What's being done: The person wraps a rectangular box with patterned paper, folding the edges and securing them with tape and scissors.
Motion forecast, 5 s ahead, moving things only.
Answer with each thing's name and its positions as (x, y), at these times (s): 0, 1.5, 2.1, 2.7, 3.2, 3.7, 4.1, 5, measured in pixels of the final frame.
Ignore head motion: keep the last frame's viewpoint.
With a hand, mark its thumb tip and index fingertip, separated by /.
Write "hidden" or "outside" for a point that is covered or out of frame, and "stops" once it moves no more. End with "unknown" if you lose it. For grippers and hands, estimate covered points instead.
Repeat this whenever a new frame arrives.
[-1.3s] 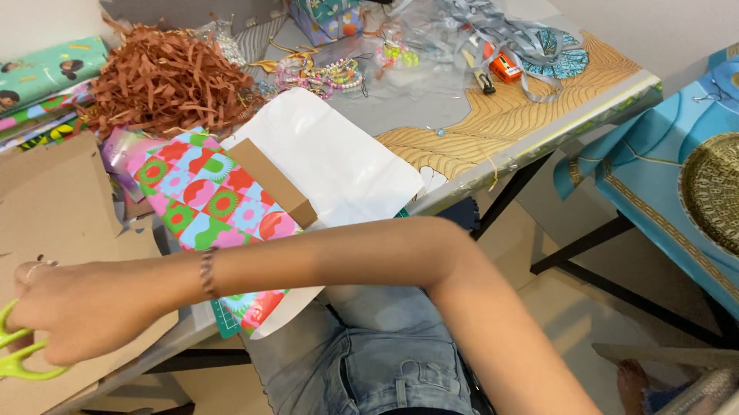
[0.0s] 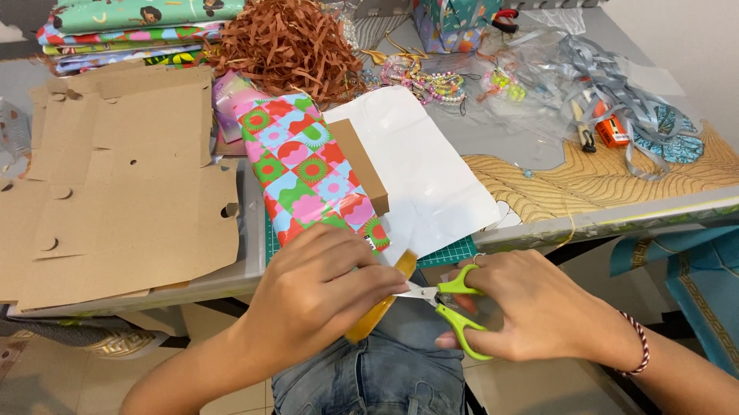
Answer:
green-handled scissors: (445, 302) (443, 152) (451, 144) (480, 168) stops
yellowish tape roll: (381, 300) (394, 153) (404, 153) (421, 198) stops
colorful patterned wrapping paper: (329, 179) (329, 179) (329, 179) (329, 179) (329, 179) (329, 179) (329, 179) (349, 206)
small piece of clear tape: hidden hidden (397, 102) (362, 178) (408, 283) (395, 283) (401, 235) (386, 194)
left hand: (401, 281)/(395, 276) (414, 122)/(409, 123) (398, 99)/(402, 93) (353, 191)/(361, 173) (390, 294)/(403, 284) (380, 297)/(389, 284) (337, 255)/(332, 205) (369, 219)/(371, 182)
right hand: (438, 342)/(485, 316) (450, 166)/(477, 173) (450, 162)/(467, 153) (503, 149)/(508, 151) (410, 275)/(403, 262) (403, 280)/(399, 276) (410, 225)/(407, 232) (387, 190)/(385, 195)

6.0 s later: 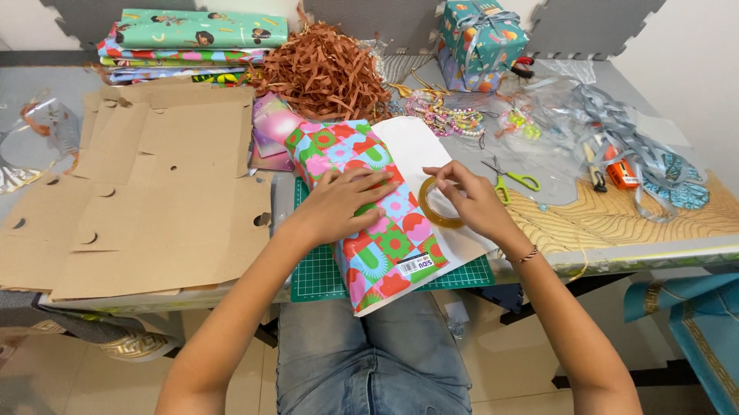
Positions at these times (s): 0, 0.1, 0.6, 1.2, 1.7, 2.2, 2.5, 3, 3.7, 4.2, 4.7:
yellowish tape roll: (442, 202) (438, 202) (492, 176) (529, 155) stops
colorful patterned wrapping paper: (381, 217) (382, 217) (377, 213) (388, 210) (387, 208) (381, 210) (379, 209) (361, 195) (368, 192) (361, 190) (368, 192)
left hand: (384, 210)/(397, 188) (384, 206)/(397, 188) (381, 203)/(395, 181) (388, 201)/(394, 182) (392, 200)/(398, 181) (394, 180)/(394, 169) (372, 145)/(365, 134) (372, 118)/(356, 130) (341, 77)/(317, 110) (327, 105)/(324, 105) (348, 148)/(358, 150)
right hand: (438, 182)/(435, 185) (435, 193)/(434, 196) (472, 192)/(473, 192) (448, 170)/(442, 174) (429, 162)/(427, 162) (410, 155)/(416, 159) (398, 159)/(400, 164) (362, 240)/(365, 238) (369, 239)/(368, 244) (365, 243)/(366, 244) (374, 234)/(372, 240)

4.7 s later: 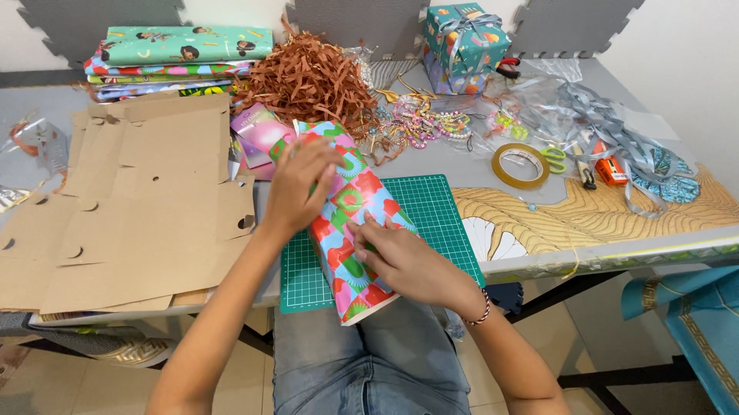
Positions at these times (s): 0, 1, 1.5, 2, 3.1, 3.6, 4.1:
left hand: (334, 167)/(344, 168) (332, 199)/(363, 215) (347, 200)/(318, 163) (327, 123)/(294, 121) (310, 126)/(309, 118) (297, 118)/(296, 104) (304, 165)/(285, 160)
right hand: (361, 255)/(360, 261) (379, 176)/(379, 181) (368, 205)/(368, 207) (353, 215)/(352, 217) (359, 216)/(361, 222) (364, 218)/(366, 224) (368, 225)/(369, 230)

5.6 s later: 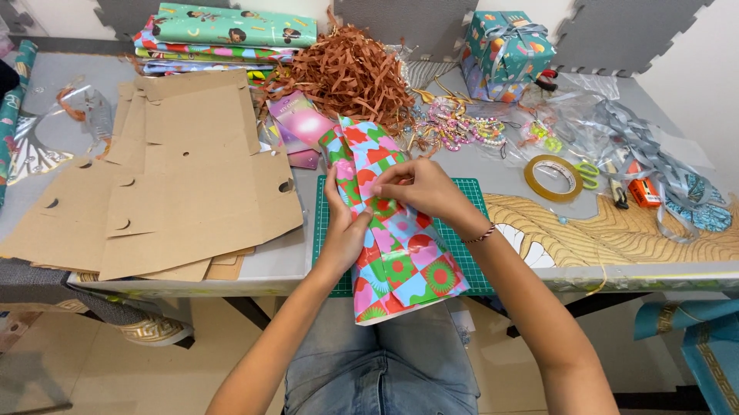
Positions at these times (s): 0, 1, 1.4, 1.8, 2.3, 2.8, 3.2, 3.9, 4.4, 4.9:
colorful patterned wrapping paper: (387, 221) (389, 223) (390, 224) (390, 223) (390, 222) (389, 223) (389, 225) (389, 226) (386, 235) (399, 250)
left hand: (367, 210)/(331, 163) (368, 213)/(341, 169) (367, 213)/(340, 170) (367, 212)/(341, 171) (368, 213)/(341, 172) (367, 212)/(341, 171) (368, 211)/(341, 170) (366, 213)/(339, 171) (352, 214)/(322, 189) (340, 244)/(333, 213)
right hand: (378, 196)/(373, 191) (369, 199)/(372, 198) (372, 198)/(388, 172) (372, 190)/(385, 171) (364, 203)/(383, 176) (366, 203)/(374, 173) (371, 205)/(369, 167) (343, 191)/(365, 169) (443, 177)/(425, 174) (484, 249)/(450, 223)

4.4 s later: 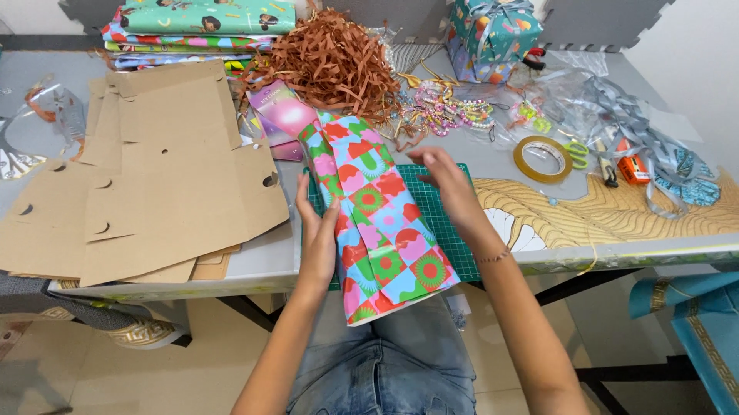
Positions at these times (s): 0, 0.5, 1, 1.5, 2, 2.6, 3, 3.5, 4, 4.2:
colorful patterned wrapping paper: (373, 217) (387, 231) (390, 225) (391, 225) (392, 224) (397, 229) (390, 223) stops
left hand: (337, 197)/(307, 173) (327, 227)/(319, 197) (395, 312)/(337, 256) (371, 311)/(343, 257) (367, 305)/(342, 257) (350, 262)/(376, 252) (390, 278)/(398, 256) (374, 269)/(397, 252) (362, 271)/(343, 228) (357, 270)/(343, 232)
right hand: (428, 155)/(410, 154) (471, 226)/(438, 202) (431, 283)/(481, 250) (442, 280)/(461, 253) (431, 291)/(460, 264) (446, 270)/(420, 246) (409, 285)/(401, 252) (406, 270)/(403, 246) (406, 265)/(402, 245) (402, 263)/(394, 240)

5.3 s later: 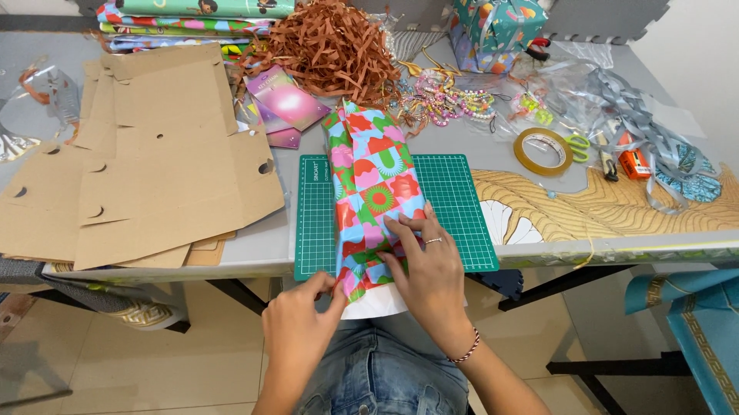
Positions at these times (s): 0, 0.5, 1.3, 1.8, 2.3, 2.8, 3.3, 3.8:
left hand: (339, 287)/(333, 298) (363, 270)/(337, 264) (365, 256)/(378, 220) (362, 259)/(382, 216) (359, 264)/(387, 253) (372, 262)/(389, 252) (371, 265)/(388, 249) (370, 260)/(387, 246)
right hand: (383, 251)/(389, 223) (382, 245)/(391, 225) (378, 305)/(370, 267) (423, 254)/(445, 259) (417, 259)/(440, 250) (419, 255)/(428, 266) (416, 267)/(434, 285) (430, 292)/(448, 308)

